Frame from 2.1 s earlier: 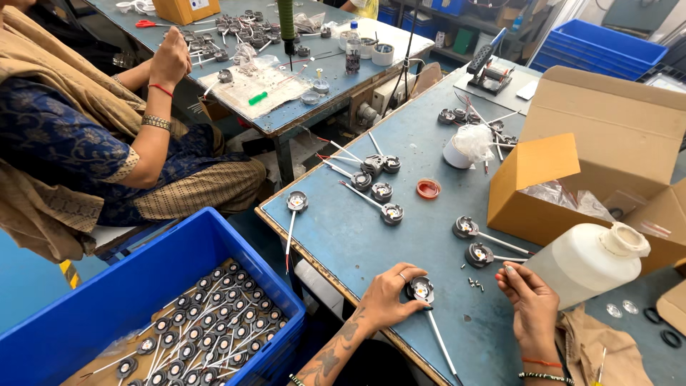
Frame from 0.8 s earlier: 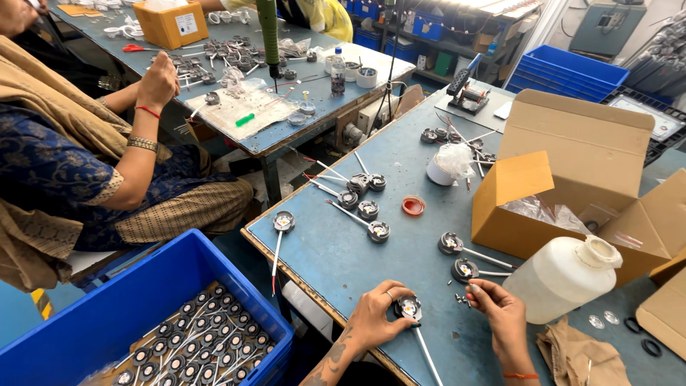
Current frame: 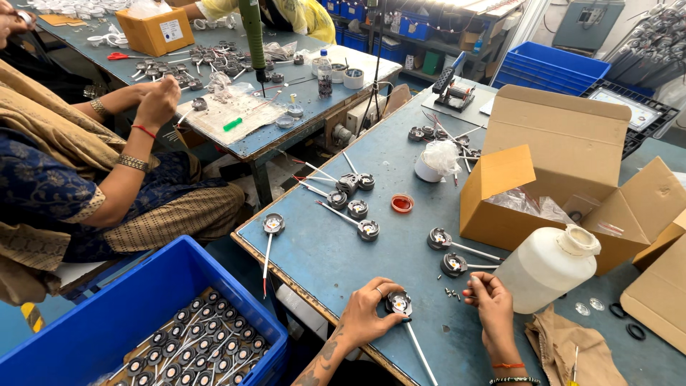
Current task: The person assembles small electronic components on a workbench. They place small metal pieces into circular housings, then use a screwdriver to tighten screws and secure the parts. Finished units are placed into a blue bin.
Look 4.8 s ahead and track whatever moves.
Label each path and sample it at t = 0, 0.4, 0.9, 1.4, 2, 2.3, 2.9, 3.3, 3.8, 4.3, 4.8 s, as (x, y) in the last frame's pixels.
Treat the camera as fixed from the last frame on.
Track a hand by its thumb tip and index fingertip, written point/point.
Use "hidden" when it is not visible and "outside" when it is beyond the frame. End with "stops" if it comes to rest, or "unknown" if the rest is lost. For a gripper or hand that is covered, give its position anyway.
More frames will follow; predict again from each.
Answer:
small metal screw: (471, 281) (459, 282) (474, 277) (464, 277) (457, 278) (458, 281) (461, 281) (468, 276) (469, 278) (474, 275) (463, 259)
left hand: (405, 316)/(401, 291) (405, 317)/(401, 291) (406, 317)/(401, 292) (404, 315)/(401, 290) (405, 316)/(400, 290) (406, 317)/(402, 292) (394, 310)/(394, 284) (395, 305)/(395, 285) stops
right hand: (475, 278)/(470, 277) (464, 282)/(461, 277) (477, 275)/(467, 284) (464, 277)/(462, 274) (461, 277)/(457, 278) (461, 284)/(459, 278) (464, 283)/(462, 279) (474, 280)/(472, 275) (474, 281)/(474, 273) (478, 276)/(475, 274) (470, 261)/(469, 255)

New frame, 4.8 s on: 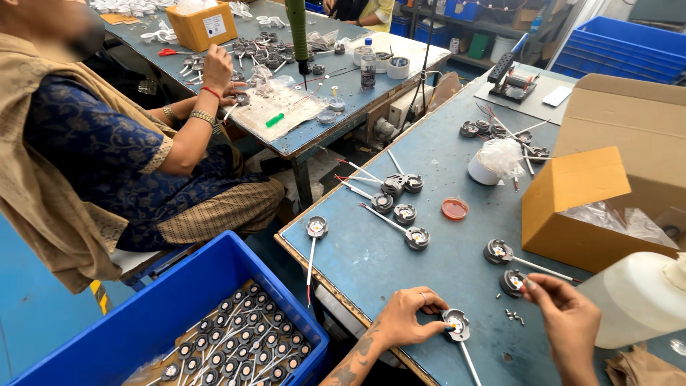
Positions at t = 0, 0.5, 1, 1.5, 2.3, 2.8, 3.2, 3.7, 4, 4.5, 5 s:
small metal screw: (524, 281) (483, 236) (453, 203) (450, 205) (457, 194) (454, 202) (450, 201) (455, 201) (458, 208) (462, 208) (467, 195)
right hand: (532, 285)/(531, 277) (489, 210)/(486, 206) (459, 207)/(453, 204) (457, 209)/(450, 206) (463, 196)/(460, 193) (454, 206)/(455, 199) (453, 204)/(449, 198) (454, 205)/(454, 199) (459, 211)/(459, 206) (466, 212)/(462, 207) (472, 197)/(469, 195)

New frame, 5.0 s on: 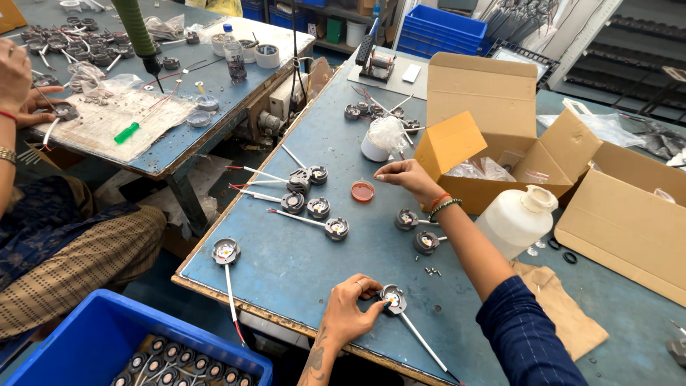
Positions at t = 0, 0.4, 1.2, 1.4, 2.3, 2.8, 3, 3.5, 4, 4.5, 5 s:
small metal screw: (375, 177) (393, 205) (429, 265) (425, 267) (419, 281) (414, 288) (413, 291) (407, 300) (403, 302) (408, 302) hidden
left hand: (385, 301)/(381, 290) (391, 307)/(383, 294) (392, 315)/(386, 298) (396, 324)/(392, 295) (399, 323)/(394, 289) (393, 319)/(390, 288) (393, 318)/(390, 288) (398, 312)/(396, 280) stops
right hand: (380, 178)/(377, 176) (403, 205)/(400, 206) (433, 267)/(435, 266) (429, 277)/(427, 270) (423, 282)/(422, 276) (419, 281)/(414, 272) (425, 288)/(420, 281) (416, 307)/(409, 301) (411, 309)/(402, 302) (415, 306)/(411, 301) (416, 306)/(408, 300)

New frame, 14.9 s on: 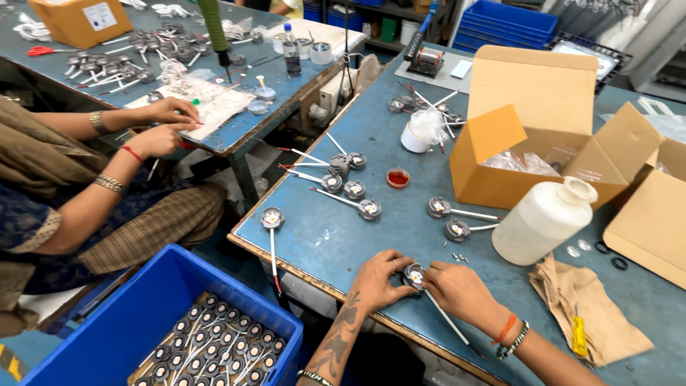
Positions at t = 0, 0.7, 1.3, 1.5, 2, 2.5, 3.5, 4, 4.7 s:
left hand: (414, 292)/(413, 261) (415, 295)/(413, 265) (402, 276)/(396, 246) (296, 281)/(298, 273) (327, 328)/(326, 316) (326, 323)/(324, 317) (330, 310)/(327, 308) (341, 323)/(347, 317) (288, 333)/(289, 321)

